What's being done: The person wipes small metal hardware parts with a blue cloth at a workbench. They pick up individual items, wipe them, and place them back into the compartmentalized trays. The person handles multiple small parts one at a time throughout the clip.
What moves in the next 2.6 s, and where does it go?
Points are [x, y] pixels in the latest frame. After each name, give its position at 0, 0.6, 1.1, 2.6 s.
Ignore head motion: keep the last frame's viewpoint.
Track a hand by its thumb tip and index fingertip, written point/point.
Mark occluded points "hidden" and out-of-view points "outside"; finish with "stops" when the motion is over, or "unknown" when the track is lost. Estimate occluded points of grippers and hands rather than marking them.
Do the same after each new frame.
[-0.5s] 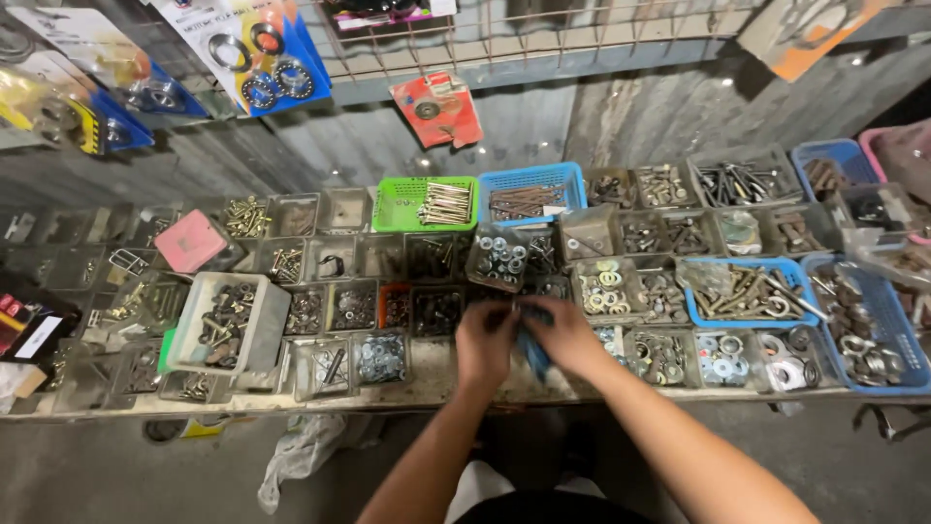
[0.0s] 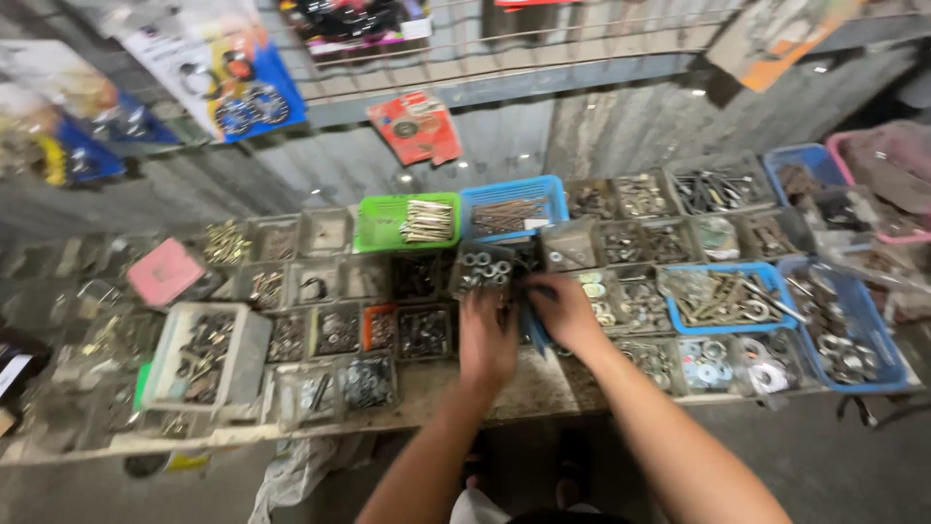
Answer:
blue cloth: [537, 323] [630, 417] [615, 408] [579, 433]
left hand: [513, 313]/[503, 291] [601, 383]/[601, 362] [591, 381]/[589, 374] [549, 405]/[550, 398]
right hand: [535, 298]/[524, 287] [623, 386]/[625, 384] [615, 391]/[613, 370] [556, 454]/[567, 403]

